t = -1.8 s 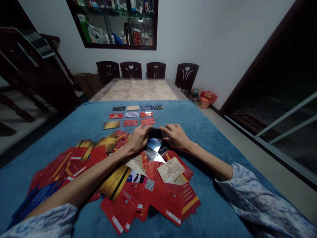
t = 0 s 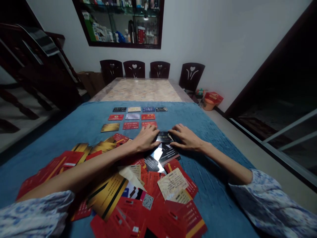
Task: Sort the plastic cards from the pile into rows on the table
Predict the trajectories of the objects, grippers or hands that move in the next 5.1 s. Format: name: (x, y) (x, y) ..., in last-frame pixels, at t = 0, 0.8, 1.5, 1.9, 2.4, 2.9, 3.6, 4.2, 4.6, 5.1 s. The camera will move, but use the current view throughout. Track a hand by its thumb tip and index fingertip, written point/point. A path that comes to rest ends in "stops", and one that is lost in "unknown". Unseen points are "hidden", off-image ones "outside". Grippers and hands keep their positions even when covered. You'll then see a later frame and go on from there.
black card with gold lettering: (164, 137) (168, 125) (167, 108) (165, 106) (163, 108) stops
left hand: (160, 142)/(159, 136) (164, 131)/(162, 126) (162, 112)/(161, 110) (162, 109)/(161, 107) (159, 111)/(159, 110) (158, 112)/(158, 111) (157, 111)/(160, 108) (155, 115)/(157, 116) (154, 122)/(156, 123) (150, 130)/(152, 132)
right hand: (169, 144)/(166, 133) (173, 131)/(169, 123) (172, 113)/(167, 107) (170, 110)/(167, 105) (167, 112)/(164, 107) (167, 112)/(163, 109) (167, 112)/(164, 108) (168, 113)/(166, 114) (168, 119)/(165, 120) (165, 129)/(163, 131)

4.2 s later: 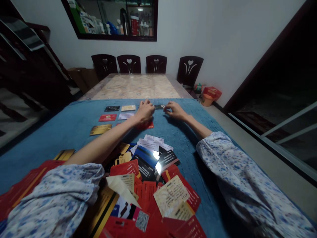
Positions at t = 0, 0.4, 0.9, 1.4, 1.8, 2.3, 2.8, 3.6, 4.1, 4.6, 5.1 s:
black card with white text: (166, 161) (166, 161) (166, 161) (166, 161) (169, 159) (172, 158) (174, 156) (174, 155) (173, 156) (173, 152) (175, 149)
left hand: (151, 114)/(153, 115) (150, 122)/(152, 123) (145, 132)/(148, 133) (156, 149)/(159, 150) (162, 162)/(166, 159) (164, 156)/(170, 152) (167, 153)/(172, 151) (167, 161)/(168, 156) (164, 160)/(167, 158) (165, 153)/(166, 155) (163, 148)/(165, 152)
right hand: (165, 112)/(163, 112) (165, 118)/(162, 119) (162, 130)/(160, 132) (172, 148)/(168, 149) (177, 161)/(168, 158) (177, 166)/(169, 154) (181, 162)/(173, 153) (182, 159)/(176, 151) (181, 160)/(175, 152) (183, 155)/(177, 151) (186, 149)/(179, 144)

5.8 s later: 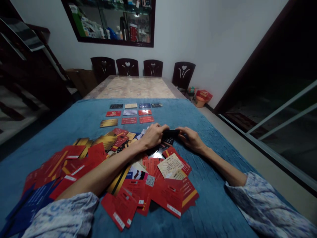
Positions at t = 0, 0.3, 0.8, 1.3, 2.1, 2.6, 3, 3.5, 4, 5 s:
black card with white text: (171, 133) (171, 132) (171, 132) (169, 132) (154, 129) (139, 123) (128, 120) (116, 113) (111, 106) (114, 106)
left hand: (161, 135)/(168, 131) (160, 136)/(167, 131) (160, 136)/(167, 131) (161, 137)/(166, 130) (146, 135)/(151, 126) (131, 130)/(137, 123) (121, 127)/(127, 120) (113, 120)/(117, 114) (109, 112)/(112, 108) (110, 111)/(115, 109)
right hand: (179, 135)/(175, 131) (177, 137)/(174, 129) (176, 137)/(172, 128) (175, 138)/(170, 126) (160, 135)/(156, 124) (145, 131)/(143, 120) (137, 127)/(134, 118) (125, 120)/(126, 114) (121, 112)/(119, 107) (122, 110)/(121, 107)

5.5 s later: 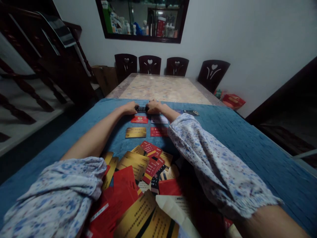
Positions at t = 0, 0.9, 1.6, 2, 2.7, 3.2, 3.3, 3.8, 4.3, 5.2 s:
blue card with black stripe: (196, 172) (196, 172) (196, 172) (196, 172) (196, 172) (196, 172) (196, 169) (197, 169) (203, 168) (207, 165)
left hand: (135, 114)/(139, 110) (135, 114)/(137, 111) (132, 113)/(132, 105) (137, 120)/(139, 111) (174, 146)/(180, 139) (180, 160)/(187, 155) (180, 160)/(186, 156) (184, 159)/(191, 158) (192, 164)/(195, 161) (195, 167)/(197, 162)
right hand: (149, 112)/(147, 109) (149, 113)/(147, 108) (161, 110)/(157, 106) (174, 118)/(169, 115) (199, 148)/(191, 142) (201, 171)/(190, 161) (200, 171)/(187, 162) (200, 166)/(187, 158) (202, 159)/(190, 153) (211, 175)/(201, 159)

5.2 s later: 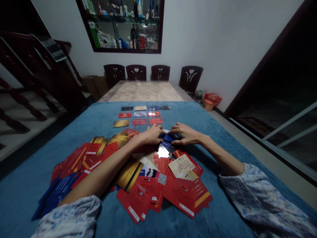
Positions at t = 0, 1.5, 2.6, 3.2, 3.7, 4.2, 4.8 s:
blue card with black stripe: (168, 138) (169, 130) (169, 129) (166, 130) stops
left hand: (162, 141)/(165, 139) (158, 132)/(162, 133) (163, 131)/(167, 128) (159, 132)/(163, 129) (158, 132)/(164, 127) stops
right hand: (171, 144)/(167, 137) (174, 133)/(170, 131) (170, 128)/(168, 127) (171, 130)/(167, 127) (172, 132)/(168, 126) stops

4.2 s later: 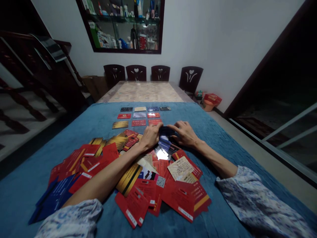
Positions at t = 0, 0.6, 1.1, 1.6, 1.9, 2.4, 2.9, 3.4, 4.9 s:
blue card with black stripe: (166, 131) (166, 130) (166, 130) (166, 130) (167, 129) (164, 126) (159, 116) (156, 108) (153, 108)
left hand: (156, 134)/(163, 127) (157, 134)/(163, 126) (161, 135)/(164, 125) (160, 135)/(162, 126) (158, 135)/(162, 127) (156, 131)/(159, 125) (151, 121)/(154, 117) (150, 112)/(152, 109) (149, 112)/(151, 110)
right hand: (171, 135)/(166, 126) (172, 135)/(166, 125) (172, 135)/(169, 125) (172, 136)/(168, 126) (172, 135)/(167, 125) (168, 131)/(165, 124) (163, 122)/(161, 115) (160, 113)/(158, 108) (158, 112)/(157, 110)

